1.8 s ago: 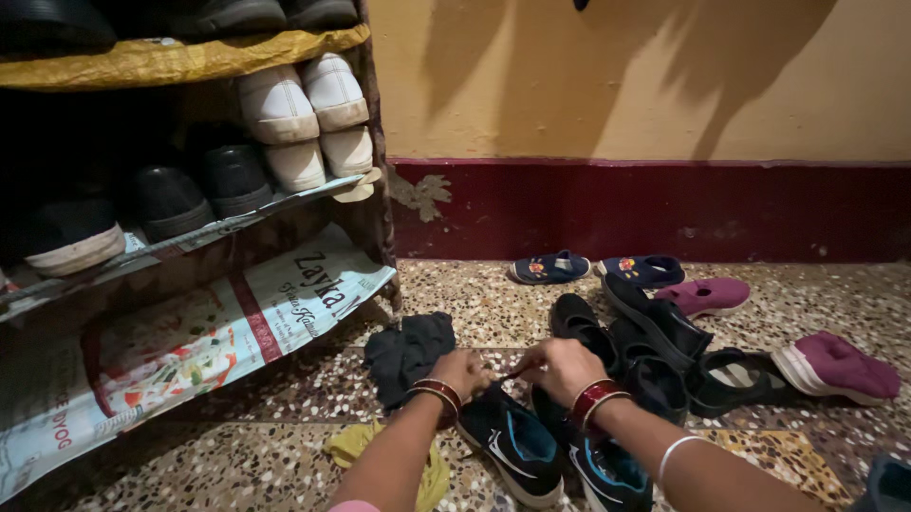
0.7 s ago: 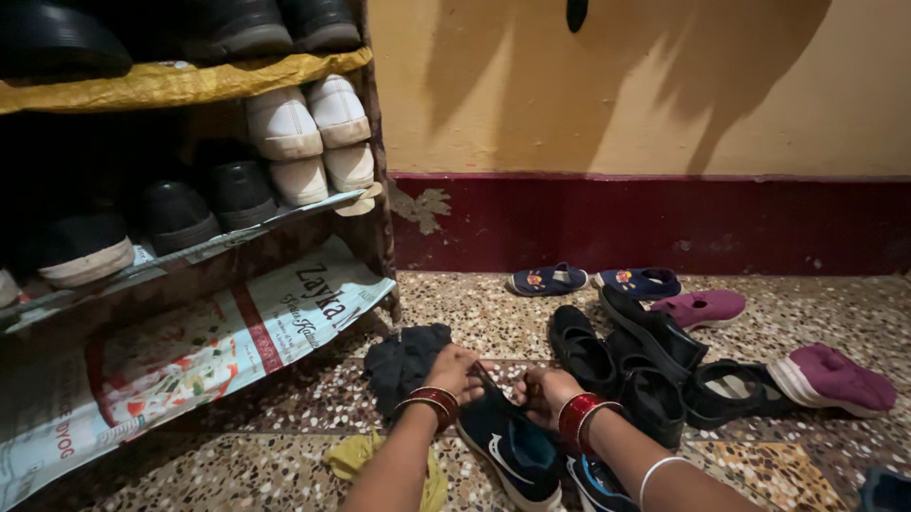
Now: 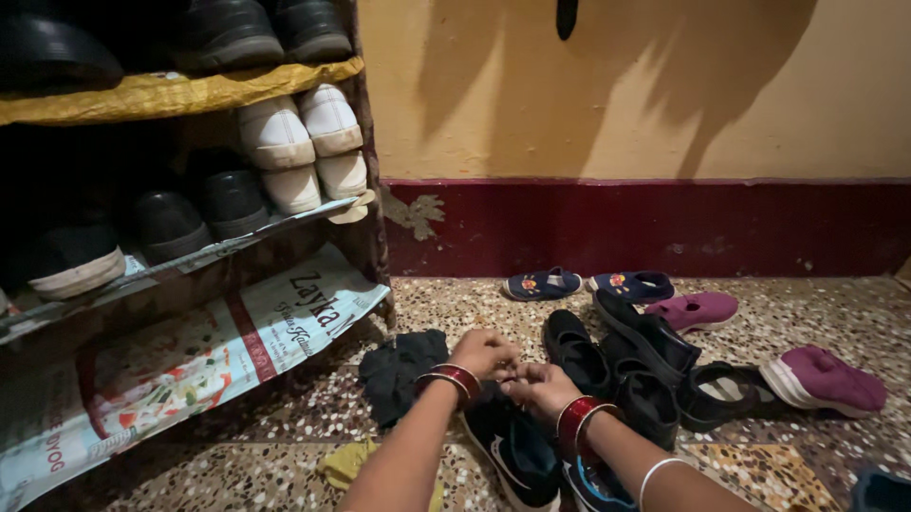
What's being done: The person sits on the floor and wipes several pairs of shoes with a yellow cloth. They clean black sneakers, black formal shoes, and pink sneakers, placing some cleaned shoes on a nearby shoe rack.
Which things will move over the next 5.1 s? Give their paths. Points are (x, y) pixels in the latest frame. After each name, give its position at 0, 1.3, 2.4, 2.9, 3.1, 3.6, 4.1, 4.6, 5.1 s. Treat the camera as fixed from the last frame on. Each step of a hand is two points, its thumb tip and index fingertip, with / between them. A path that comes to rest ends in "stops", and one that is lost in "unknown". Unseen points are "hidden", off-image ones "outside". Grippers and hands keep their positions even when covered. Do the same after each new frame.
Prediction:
black sneaker with white swoosh and teal lining: (512, 449) (519, 457) (476, 431) (476, 431) (476, 431) (476, 431) (476, 431) (500, 447) (441, 314)
dark grey cloth: (401, 370) (401, 370) (401, 370) (394, 359) (390, 352) (412, 368) (409, 411) (457, 428) (412, 352)
left hand: (513, 349)/(512, 354) (504, 399)/(513, 389) (452, 372)/(444, 381) (411, 421)/(408, 401) (428, 380)/(411, 370) (452, 367)/(446, 331) (427, 386)/(416, 359) (481, 406)/(476, 380) (440, 319)/(434, 316)
right hand: (504, 387)/(505, 382) (518, 399)/(518, 384) (513, 423)/(522, 400) (442, 414)/(448, 403) (436, 394)/(441, 385) (457, 298)/(444, 337) (527, 406)/(524, 421) (518, 408)/(517, 420) (449, 368)/(460, 359)

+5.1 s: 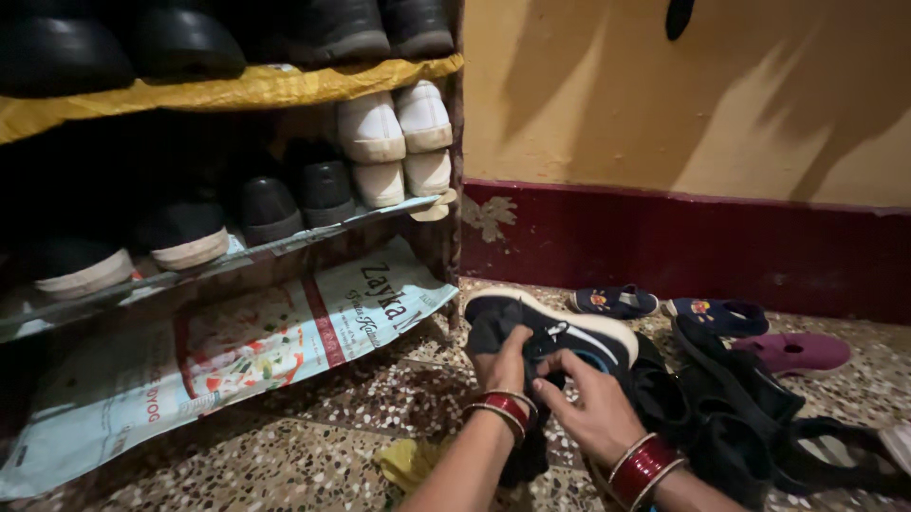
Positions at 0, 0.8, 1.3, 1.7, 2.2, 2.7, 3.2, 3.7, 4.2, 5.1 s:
black sneaker with white swoosh and teal lining: (558, 333) (633, 218) (670, 199) (678, 196) (643, 215) (661, 246) (539, 215) (358, 71) (233, 64) (236, 32)
dark grey cloth: (505, 363) (550, 286) (550, 253) (564, 272) (585, 270) (576, 216) (478, 185) (256, 109) (189, 125) (268, 173)
left hand: (526, 330)/(517, 325) (550, 215)/(549, 219) (587, 201)/(551, 183) (587, 202)/(560, 183) (623, 240)/(566, 217) (663, 216)/(596, 170) (569, 213)/(547, 187) (320, 74)/(266, 74) (191, 11)/(221, 26) (378, 195)/(270, 123)
right hand: (537, 384)/(546, 375) (608, 268)/(607, 271) (623, 293)/(619, 268) (625, 273)/(611, 242) (643, 244)/(617, 236) (658, 224)/(605, 222) (580, 182)/(504, 201) (427, 144)/(374, 124) (360, 157)/(313, 160) (403, 109)/(314, 99)

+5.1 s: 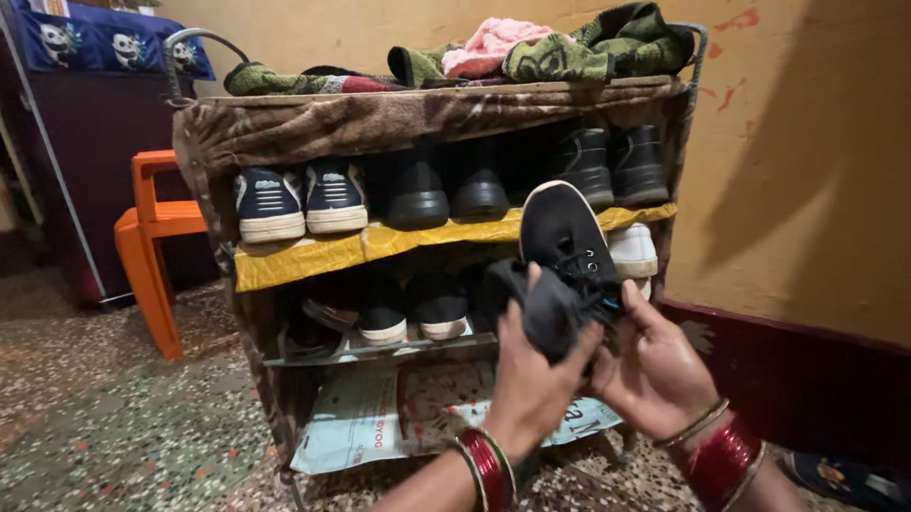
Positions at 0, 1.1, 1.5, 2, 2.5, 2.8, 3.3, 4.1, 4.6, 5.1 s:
black sneaker with white swoosh and teal lining: (572, 263) (586, 297) (635, 342) (640, 371) (659, 350) (609, 313) (641, 319) (669, 356) (546, 332) (431, 415)
dark grey cloth: (544, 313) (554, 326) (528, 318) (609, 394) (552, 400) (605, 427) (600, 347) hidden hidden hidden
left hand: (602, 334)/(530, 269) (612, 334)/(573, 280) (582, 306)/(551, 267) (658, 357)/(662, 337) (562, 328)/(553, 321) (601, 349)/(595, 339) (626, 355)/(606, 315) (670, 464)/(653, 408) (557, 352)/(560, 340) (425, 402)/(431, 411)
right hand: (630, 280)/(575, 271) (615, 319)/(569, 321) (591, 346)/(596, 384) (630, 409)/(627, 408) (664, 348)/(659, 352) (660, 325)/(627, 324) (623, 382)/(629, 378) (661, 373)/(673, 359) (563, 398)/(561, 344) (473, 454)/(464, 454)

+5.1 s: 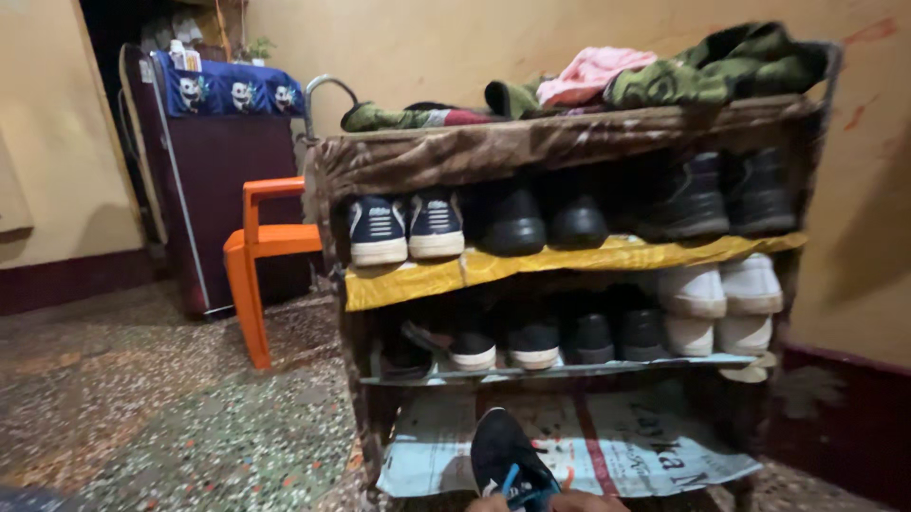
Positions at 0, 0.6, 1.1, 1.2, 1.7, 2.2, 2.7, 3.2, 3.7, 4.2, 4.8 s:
black sneaker with white swoosh and teal lining: (512, 462) (428, 448) (417, 442) (415, 442) (403, 438) (400, 431) (401, 447) stops
left hand: (507, 449)/(512, 458) (409, 436)/(411, 448) (394, 425)/(394, 422) (391, 424)/(380, 421) (413, 447)/(392, 428) (412, 460)/(395, 427) (491, 475)/(477, 419) (598, 499)/(588, 450) outside/(713, 497) outside outside
right hand: (558, 509)/(547, 508) (448, 503)/(449, 437) (438, 501)/(441, 436) (437, 511)/(432, 447) outside/(422, 480) outside/(441, 467) outside/(514, 456) outside/(603, 476) outside outside outside

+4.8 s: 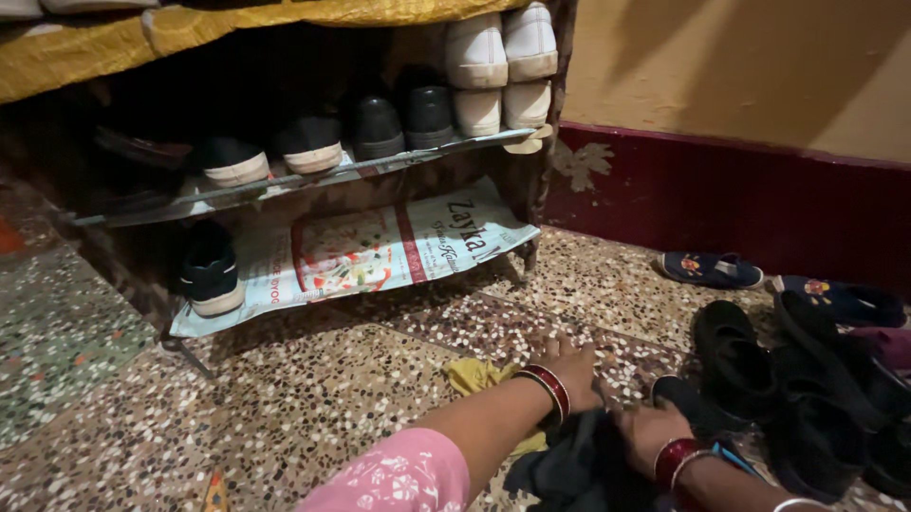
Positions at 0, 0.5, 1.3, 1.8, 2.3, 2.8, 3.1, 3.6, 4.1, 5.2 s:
black sneaker with white swoosh and teal lining: (712, 434) (712, 434) (728, 477) (717, 423) (736, 443) (768, 420) (755, 383) (761, 302) (791, 341) (814, 389)
dark grey cloth: (587, 462) (613, 417) (656, 439) (667, 420) (676, 414) (718, 392) (681, 352) (827, 362) (754, 358) (662, 373)
left hand: (604, 403)/(587, 342) (617, 364)/(599, 303) (638, 383)/(603, 325) (692, 434)/(622, 329) (670, 387)/(625, 316) (715, 349)/(692, 333) (672, 296)/(653, 272) (774, 361)/(738, 331) (707, 303)/(676, 288) (678, 346)/(671, 313)
right hand: (628, 442)/(614, 407) (676, 349)/(673, 333) (727, 458)/(709, 417) (701, 413)/(686, 372) (744, 426)/(731, 390) (757, 409)/(734, 367) (745, 384)/(720, 342) (780, 302)/(787, 279) (776, 322)/(780, 288) (712, 349)/(754, 332)

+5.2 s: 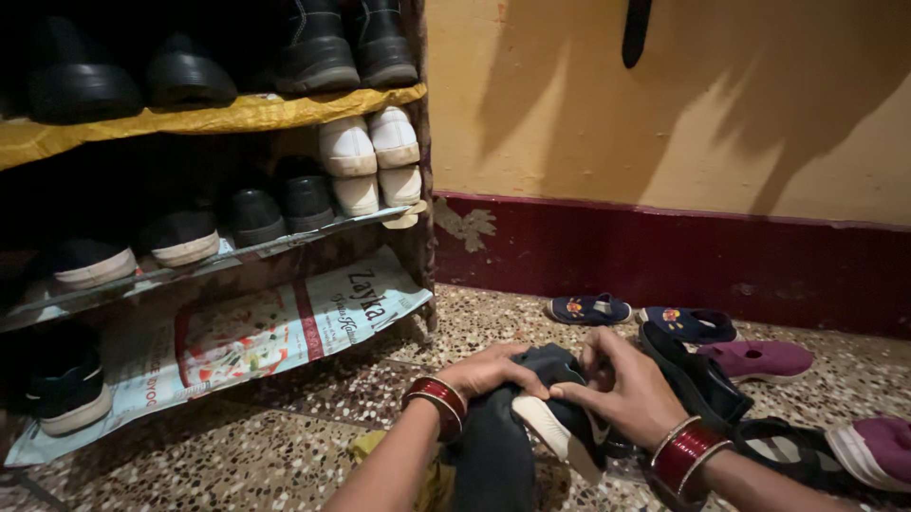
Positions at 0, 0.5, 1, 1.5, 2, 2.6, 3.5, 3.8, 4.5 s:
black sneaker with white swoosh and teal lining: (569, 415) (597, 427) (604, 430) (630, 381) (603, 384) (512, 372) (338, 357) (275, 374) (138, 382)
dark grey cloth: (505, 420) (558, 387) (617, 403) (562, 479) (505, 478) (505, 478) (505, 478) hidden hidden
left hand: (539, 390)/(537, 361) (575, 376)/(574, 348) (609, 427)/(627, 385) outside/(604, 486) (536, 316)/(538, 326) (516, 334)/(472, 302) (315, 315)/(313, 292) (277, 347)/(257, 289) (136, 332)/(135, 306)
right hand: (558, 389)/(592, 368) (606, 364)/(601, 393) (643, 359)/(624, 369) (666, 334)/(651, 338) (609, 310)/(597, 329) (503, 419)/(523, 398) (352, 396)/(359, 359) (292, 407)/(300, 365) (170, 438)/(178, 367)

